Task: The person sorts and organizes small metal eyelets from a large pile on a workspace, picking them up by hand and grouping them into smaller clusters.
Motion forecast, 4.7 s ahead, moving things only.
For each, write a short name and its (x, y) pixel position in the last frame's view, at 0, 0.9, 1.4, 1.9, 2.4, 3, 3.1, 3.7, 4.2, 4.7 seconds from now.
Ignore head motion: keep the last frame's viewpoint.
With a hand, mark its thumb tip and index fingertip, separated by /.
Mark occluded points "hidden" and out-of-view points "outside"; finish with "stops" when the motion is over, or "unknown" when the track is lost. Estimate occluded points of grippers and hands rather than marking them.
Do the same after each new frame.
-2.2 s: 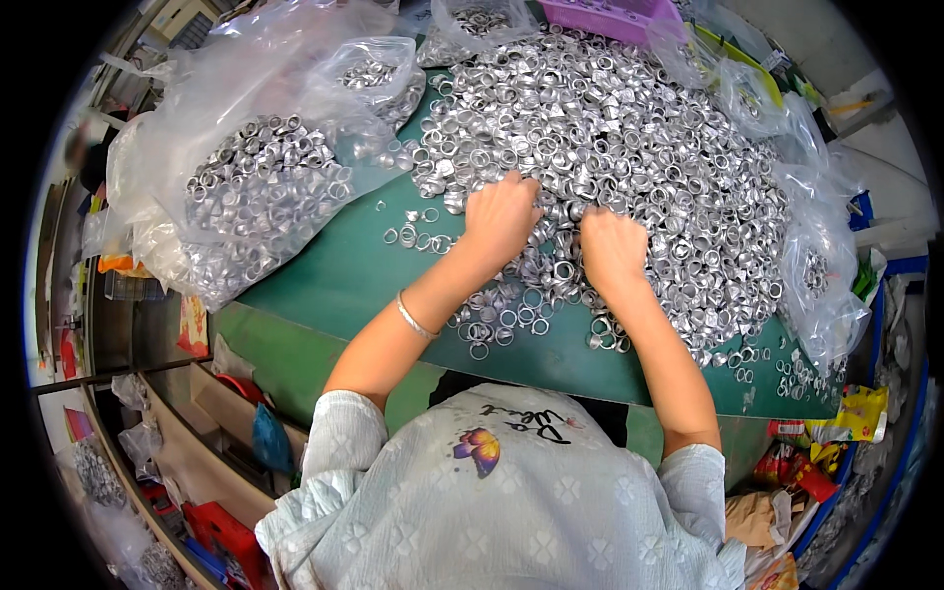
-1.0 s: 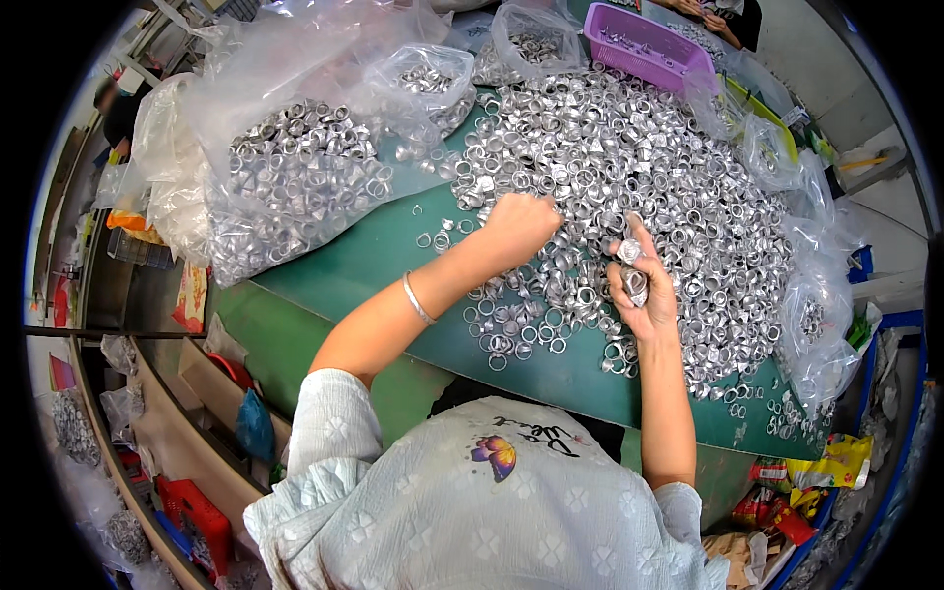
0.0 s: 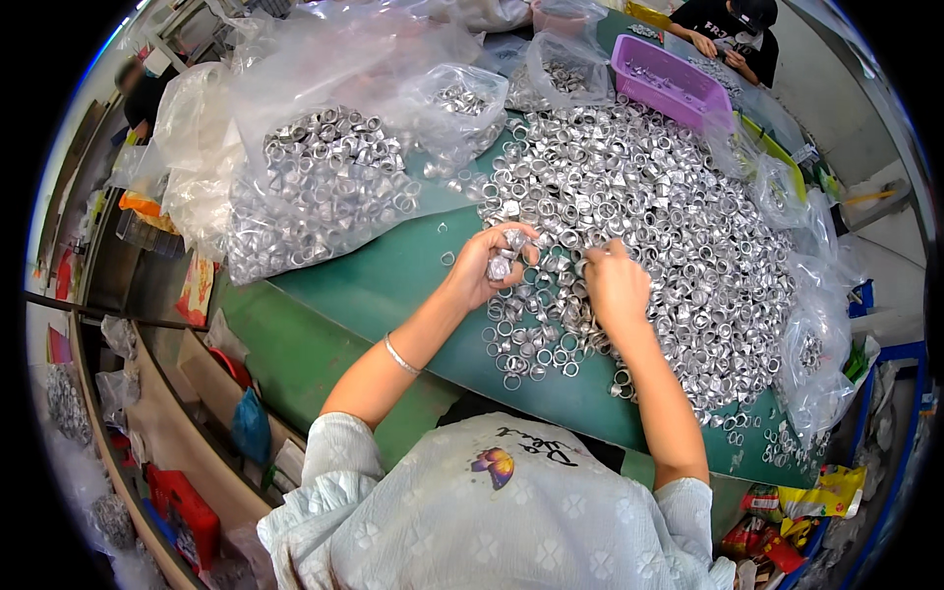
handful of silver metal rings: hidden (504, 268) (505, 286) (508, 294) (500, 301) (501, 306) (501, 306) (501, 313) (500, 319) (577, 330)
handful of silver metal rings: hidden (630, 293) (622, 282) (615, 271) (614, 289) (622, 296) (626, 292) (624, 300) (622, 306) hidden
left hand: (509, 241)/(536, 233) (505, 227)/(531, 232) (495, 246)/(513, 245) (509, 257)/(522, 253) (504, 264)/(516, 258) (504, 271)/(515, 267) (501, 273)/(512, 268) (500, 278)/(510, 275) (503, 282)/(512, 277) (552, 303)/(577, 293)
right hand: (596, 267)/(594, 260) (632, 262)/(621, 263) (556, 272)/(572, 263) (598, 274)/(602, 262) (611, 275)/(602, 260) (634, 284)/(617, 260) (646, 280)/(628, 259) (588, 291)/(595, 282) (625, 288)/(620, 277) (585, 314)/(588, 304)

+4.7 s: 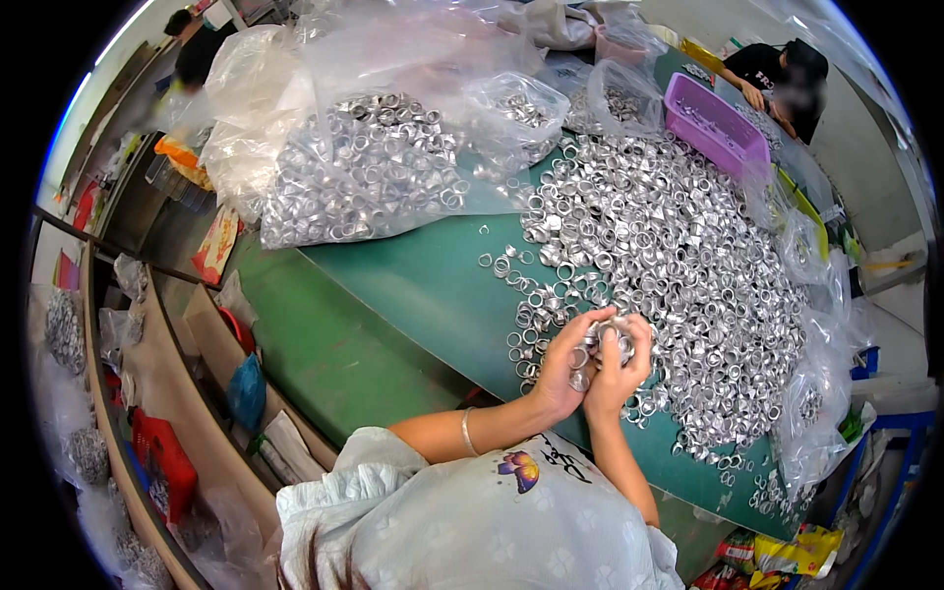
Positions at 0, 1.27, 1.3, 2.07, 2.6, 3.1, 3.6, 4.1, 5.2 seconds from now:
handful of silver metal rings: (599, 348) (422, 116) (412, 112) hidden hidden hidden hidden hidden hidden
handful of silver metal rings: hidden hidden hidden hidden (543, 259) (547, 293) (511, 254) hidden hidden
left hand: (579, 319)/(604, 313) (395, 103)/(410, 93) (388, 105)/(400, 94) (548, 253)/(557, 240) (537, 263)/(546, 252) (546, 290)/(556, 275) (511, 264)/(533, 249) (540, 246)/(538, 222) (562, 250)/(565, 242)
right hand: (609, 333)/(613, 325) (588, 341)/(593, 323) (591, 344)/(596, 327) (583, 295)/(589, 290) (593, 296)/(601, 286) (598, 285)/(599, 276) (603, 278)/(592, 288) (573, 271)/(587, 267) (598, 287)/(607, 283)

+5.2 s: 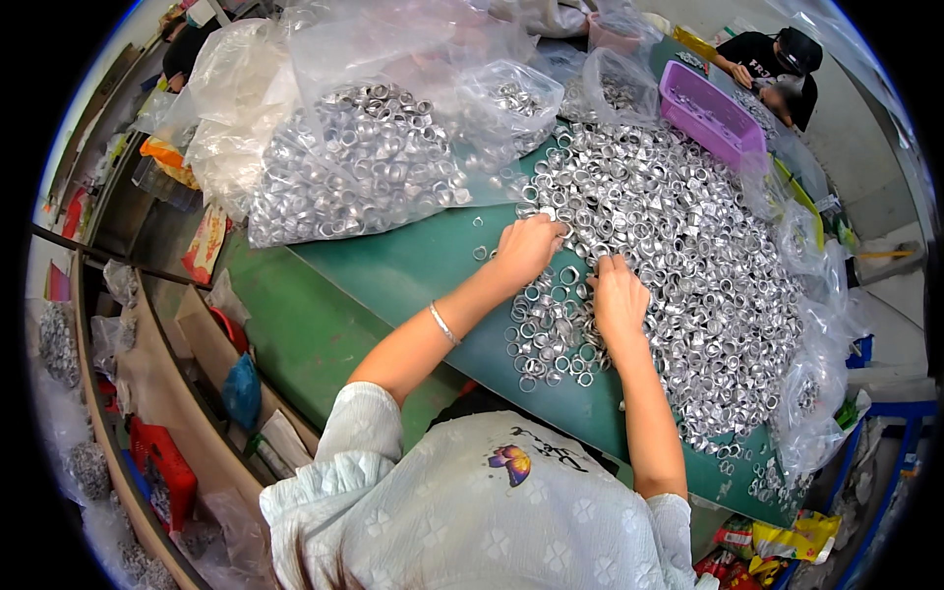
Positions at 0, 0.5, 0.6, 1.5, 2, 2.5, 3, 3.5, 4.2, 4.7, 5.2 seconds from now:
handful of silver metal rings: hidden (526, 251) (519, 260) (538, 228) (547, 213) (540, 220) (532, 229) (494, 251) (521, 278) (541, 299) (568, 287)
handful of silver metal rings: hidden hidden hidden (600, 246) (628, 275) (579, 260) (630, 293) (623, 294) (613, 296) (604, 286) hidden
left hand: (556, 241)/(558, 232) (529, 217)/(534, 238) (532, 226)/(531, 245) (562, 229)/(559, 216) (556, 211)/(555, 205) (558, 225)/(561, 215) (540, 213)/(546, 207) (517, 243)/(518, 242) (544, 239)/(547, 230) (537, 264)/(556, 273) (565, 259)/(586, 251)
right hand: (593, 278)/(602, 274) (593, 275)/(608, 279) (595, 271)/(608, 274) (588, 245)/(598, 239) (638, 266)/(622, 248) (575, 264)/(587, 254) (634, 261)/(620, 259) (549, 297)/(566, 283) (621, 275)/(605, 269) (621, 256)/(609, 257) (562, 271)/(568, 249)

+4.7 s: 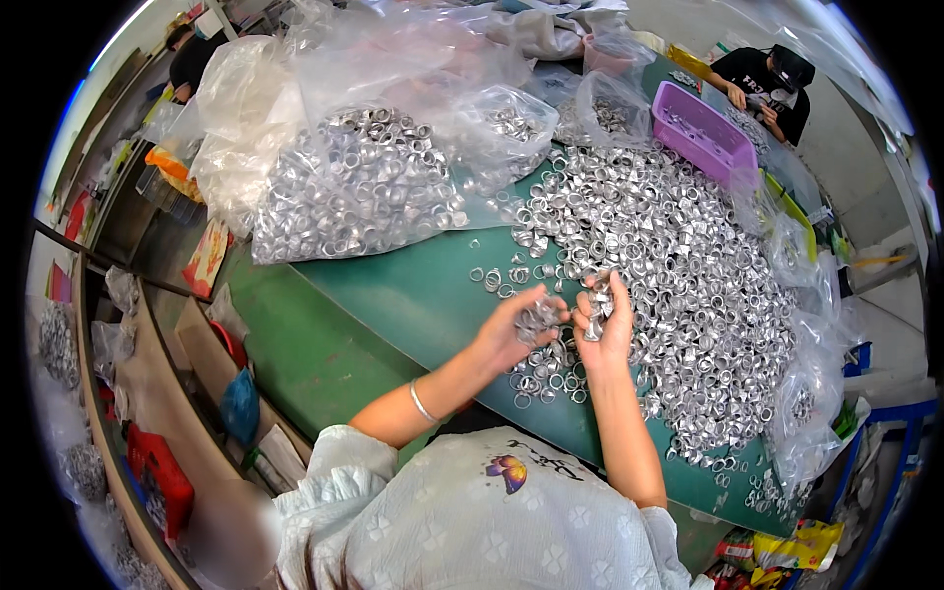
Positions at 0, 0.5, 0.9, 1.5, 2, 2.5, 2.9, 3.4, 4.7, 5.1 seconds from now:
handful of silver metal rings: (537, 319) (562, 307) (543, 226) hidden hidden hidden hidden hidden hidden hidden
left hand: (533, 285)/(550, 293) (559, 280)/(579, 272) (525, 198)/(538, 188) (487, 169)/(484, 152) (528, 217)/(537, 189) (528, 243)/(528, 220) (543, 308)/(552, 275) (534, 290)/(544, 272) (525, 276)/(547, 265) (519, 272)/(526, 263)
right hand: (614, 276)/(602, 277) (556, 291)/(562, 271) (596, 287)/(599, 260) (548, 255)/(552, 241) (551, 228)/(556, 218) (539, 240)/(543, 219) (559, 301)/(559, 281) (621, 328)/(618, 314) (608, 311)/(617, 299) (602, 309)/(613, 304)

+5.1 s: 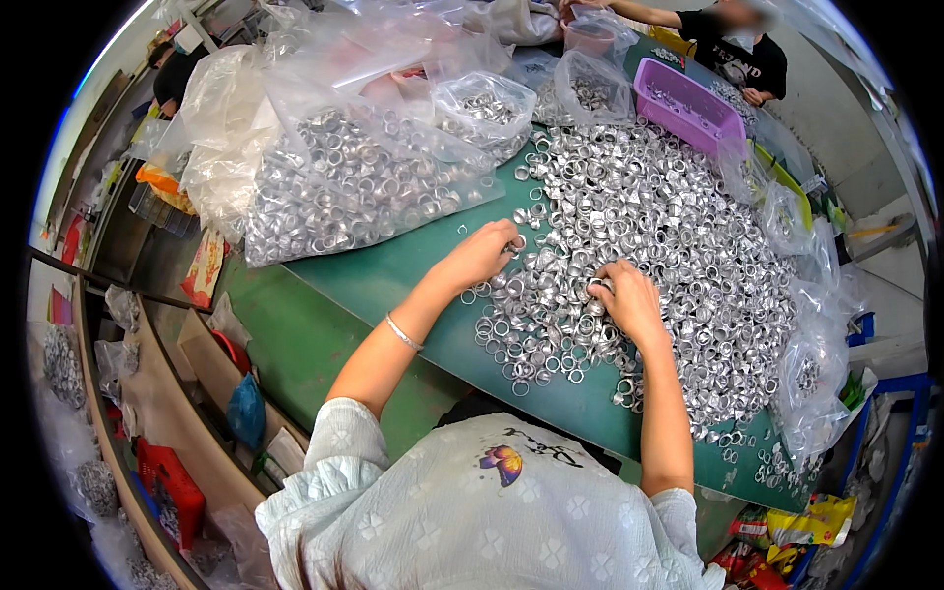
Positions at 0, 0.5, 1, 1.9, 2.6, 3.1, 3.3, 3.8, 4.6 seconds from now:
handful of silver metal rings: (515, 243) (526, 234) (523, 236) (518, 239) (532, 237) (542, 236) (545, 235) (576, 327) (476, 163)
handful of silver metal rings: (600, 285) (614, 283) (612, 287) hidden (635, 310) (620, 304) (642, 313) hidden hidden
left hand: (509, 255)/(516, 246) (524, 231)/(533, 220) (541, 263)/(535, 248) (517, 223)/(537, 225) (532, 264)/(547, 256) (542, 255)/(546, 248) (553, 249)/(562, 235) (576, 292)/(603, 307) (470, 147)/(479, 141)
right hand: (595, 287)/(606, 280) (603, 289)/(609, 275) (599, 285)/(604, 288) (622, 298)/(629, 282) (635, 295)/(632, 289) (605, 307)/(607, 297) (646, 297)/(633, 288) (577, 320)/(582, 311) (575, 315)/(578, 294)

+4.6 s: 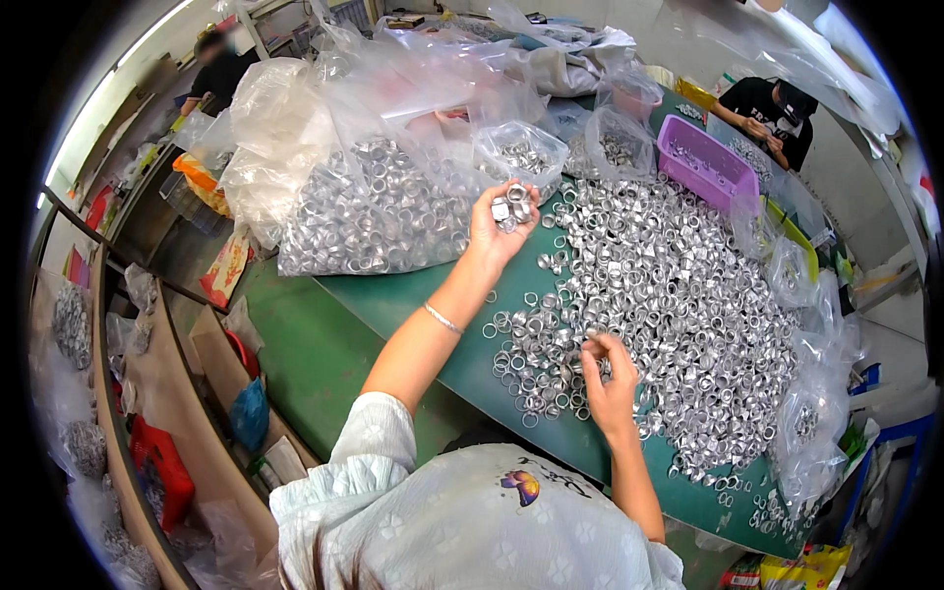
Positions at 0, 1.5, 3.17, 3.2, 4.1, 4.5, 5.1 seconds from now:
handful of silver metal rings: hidden hidden (543, 263) (547, 261) (567, 342) (549, 317) (520, 279)
handful of silver metal rings: hidden hidden (644, 331) (643, 333) (611, 327) (626, 362) (621, 371)
left hand: (507, 192)/(516, 188) (546, 267)/(557, 262) (554, 242)/(559, 249) (558, 245)/(558, 245) (590, 317)/(597, 319) (555, 290)/(556, 274) (532, 258)/(530, 270)
right hand: (588, 355)/(592, 336) (595, 315)/(597, 307) (662, 304)/(649, 315) (660, 304)/(649, 319) (620, 326)/(610, 317) (634, 332)/(619, 337) (613, 343)/(604, 336)

